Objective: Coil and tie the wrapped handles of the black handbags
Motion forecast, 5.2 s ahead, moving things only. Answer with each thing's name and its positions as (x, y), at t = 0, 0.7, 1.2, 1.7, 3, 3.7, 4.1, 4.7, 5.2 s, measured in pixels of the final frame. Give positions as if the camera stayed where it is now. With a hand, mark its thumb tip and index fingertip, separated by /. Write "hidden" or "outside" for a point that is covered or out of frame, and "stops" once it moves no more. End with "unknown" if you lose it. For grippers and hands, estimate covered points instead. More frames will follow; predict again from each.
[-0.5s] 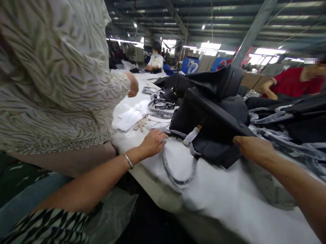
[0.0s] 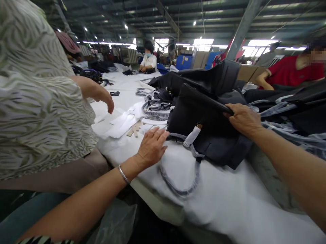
black handbag with plastic-wrapped handles: (206, 127) (214, 130) (216, 133) (212, 129) (217, 136) (216, 139) (212, 138) (210, 136) (210, 136)
left hand: (166, 145)/(168, 133) (178, 156)/(175, 159) (192, 138)/(193, 135) (195, 121)/(205, 119) (201, 179)/(193, 180) (199, 200)/(206, 192) (207, 225)/(206, 211) (209, 234)/(211, 228) outside/(208, 223)
right hand: (225, 111)/(224, 106) (229, 113)/(225, 106) (226, 125)/(220, 121) unknown

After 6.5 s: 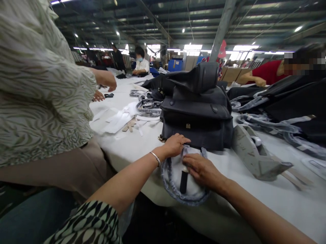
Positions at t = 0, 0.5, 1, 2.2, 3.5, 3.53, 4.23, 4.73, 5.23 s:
black handbag with plastic-wrapped handles: (196, 126) (196, 127) (195, 126) (196, 128) (203, 125) (203, 126) (201, 126) (199, 125) (191, 137)
left hand: (182, 145)/(190, 142) (181, 139)/(185, 139) (187, 125)/(191, 127) (179, 142)/(177, 143) (189, 137)/(188, 136) (189, 137)/(188, 136) (188, 137)/(186, 136) (187, 135)/(185, 135) unknown
right hand: (189, 168)/(183, 164) (188, 165)/(187, 155) (190, 162)/(192, 153) (196, 163)/(195, 152) (196, 160)/(196, 152) (196, 160)/(196, 152) (197, 167)/(193, 154) (196, 167)/(189, 159) (194, 127)/(190, 133)

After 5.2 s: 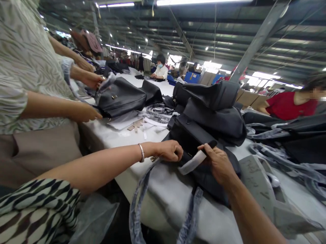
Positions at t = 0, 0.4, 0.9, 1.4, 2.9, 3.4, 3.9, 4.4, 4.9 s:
right hand: (204, 145)/(197, 150) (194, 142)/(198, 152) (197, 139)/(194, 142) (200, 137)/(198, 143) (194, 153)/(195, 154) unknown

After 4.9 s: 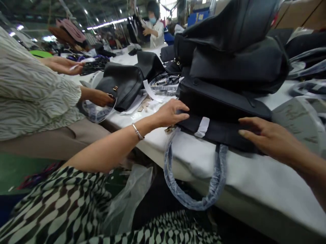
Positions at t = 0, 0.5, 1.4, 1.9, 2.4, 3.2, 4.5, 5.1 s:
black handbag with plastic-wrapped handles: (222, 117) (215, 118) (221, 94) (227, 92) (222, 94) (220, 90) (204, 94) (200, 91)
left hand: (188, 117)/(190, 111) (192, 105)/(188, 102) (190, 82)/(190, 78) (186, 91)/(183, 88) (199, 163)/(196, 150) (191, 138)/(185, 143) (174, 156)/(170, 149) (179, 166)/(174, 153)
right hand: (239, 132)/(236, 122) (245, 121)/(262, 118) (258, 101)/(270, 94) (254, 113)/(267, 101) (208, 164)/(202, 158) (212, 129)/(208, 131) (209, 133)/(212, 133) (218, 118)/(220, 120)

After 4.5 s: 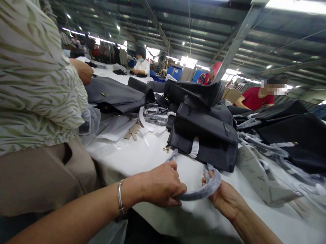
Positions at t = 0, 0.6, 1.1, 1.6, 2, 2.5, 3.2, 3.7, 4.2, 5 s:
black handbag with plastic-wrapped handles: (203, 136) (197, 131) (202, 133) (218, 140) (224, 139) (220, 141) (214, 139) (214, 140) (205, 135) (208, 135)
left hand: (179, 206)/(175, 196) (188, 223)/(180, 203) (226, 234)/(210, 209) (229, 229)/(218, 211) (176, 174)/(173, 170) (187, 179)/(184, 179) (198, 170)/(203, 174) unknown
right hand: (204, 172)/(207, 172) (207, 156)/(209, 158) (219, 165)/(219, 166) (244, 221)/(235, 214) (228, 234)/(221, 211) (231, 201)/(227, 206) (229, 205)/(223, 201) (224, 214)/(226, 212) (210, 189)/(209, 190) (213, 201)/(206, 195)

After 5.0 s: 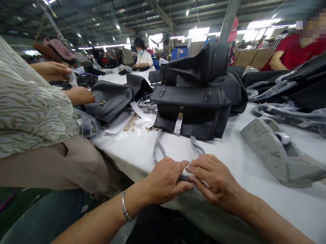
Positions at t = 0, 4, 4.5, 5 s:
black handbag with plastic-wrapped handles: (191, 113) hidden (194, 103) (208, 108)
coiled plastic-wrapped strap with gold clasps: hidden (149, 89) (189, 135) (193, 160)
right hand: (194, 175)/(188, 171) (146, 91)/(149, 93) (191, 145)/(189, 141) (202, 155)/(195, 147)

